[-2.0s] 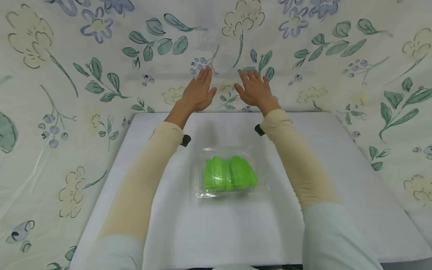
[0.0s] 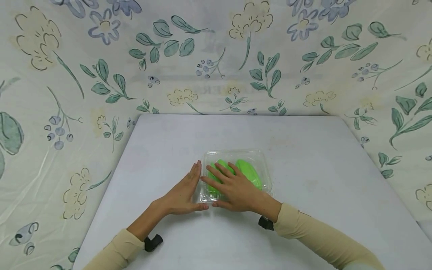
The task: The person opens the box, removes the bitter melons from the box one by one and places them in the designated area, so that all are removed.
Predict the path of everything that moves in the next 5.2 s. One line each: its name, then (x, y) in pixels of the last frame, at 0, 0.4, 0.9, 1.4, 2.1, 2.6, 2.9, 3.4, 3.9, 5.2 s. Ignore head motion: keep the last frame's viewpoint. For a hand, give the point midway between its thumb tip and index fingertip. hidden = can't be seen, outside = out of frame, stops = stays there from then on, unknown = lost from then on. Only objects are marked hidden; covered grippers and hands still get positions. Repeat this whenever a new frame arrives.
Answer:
left hand: (200, 185) (199, 185) (200, 184) (199, 185) (200, 185) (200, 185) (200, 185) (200, 185) (203, 178) (271, 186)

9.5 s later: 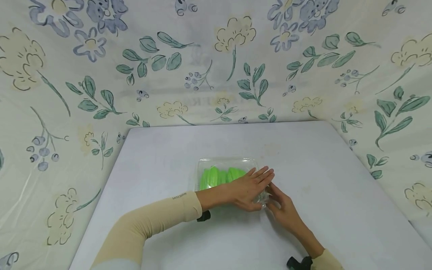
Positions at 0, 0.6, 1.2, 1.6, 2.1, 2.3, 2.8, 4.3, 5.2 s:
clear plastic clamshell box: (229, 182) (228, 183) (227, 182) (227, 182) (226, 182) (226, 182) (227, 181) (227, 176) (227, 174)
left hand: (264, 190) (262, 191) (239, 188) (205, 186) (196, 188) stops
right hand: (263, 191) (258, 192) (258, 191) (257, 189) (257, 187) (257, 185) (258, 178) (254, 137) (247, 115)

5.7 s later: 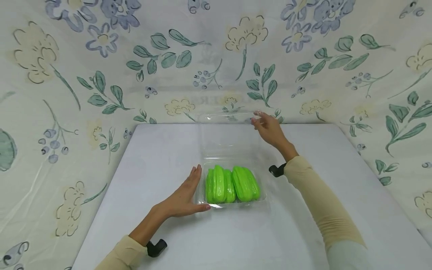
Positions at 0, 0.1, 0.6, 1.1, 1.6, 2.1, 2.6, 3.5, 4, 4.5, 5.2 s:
green bitter melon: (242, 184) (242, 184) (242, 184) (242, 184) (242, 184) (242, 184) (242, 184) (242, 184) (242, 184) (241, 183) (249, 177)
right hand: (248, 117) (248, 119) (249, 138) (248, 145) (247, 147) (252, 142) (257, 134) (239, 163) (234, 175) (233, 179) (245, 171)

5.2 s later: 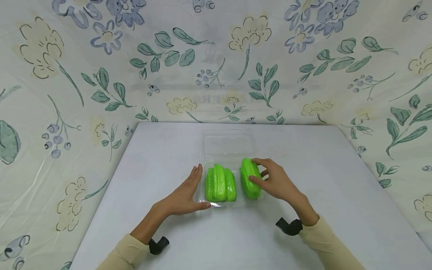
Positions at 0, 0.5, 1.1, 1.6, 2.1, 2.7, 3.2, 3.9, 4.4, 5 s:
green bitter melon: (250, 176) (271, 170) (276, 180) (275, 183) stops
green bitter melon: (253, 194) (253, 194) (253, 194) (253, 194) (253, 194) (253, 194) (253, 194) (246, 183) (242, 183) (241, 184)
right hand: (247, 170) (268, 164) (273, 174) (273, 178) (278, 173) (263, 163) (242, 171) (238, 177) (234, 179) (233, 178)

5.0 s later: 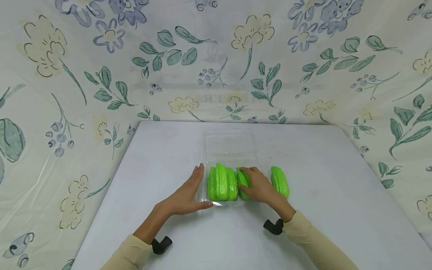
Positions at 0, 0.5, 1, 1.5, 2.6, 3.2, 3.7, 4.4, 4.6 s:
green bitter melon: (244, 184) (244, 184) (246, 181) (257, 174) (292, 172) (292, 181) (292, 183) stops
right hand: (235, 177) (235, 177) (239, 173) (251, 167) (288, 165) (288, 174) (288, 174) (285, 166) (277, 163)

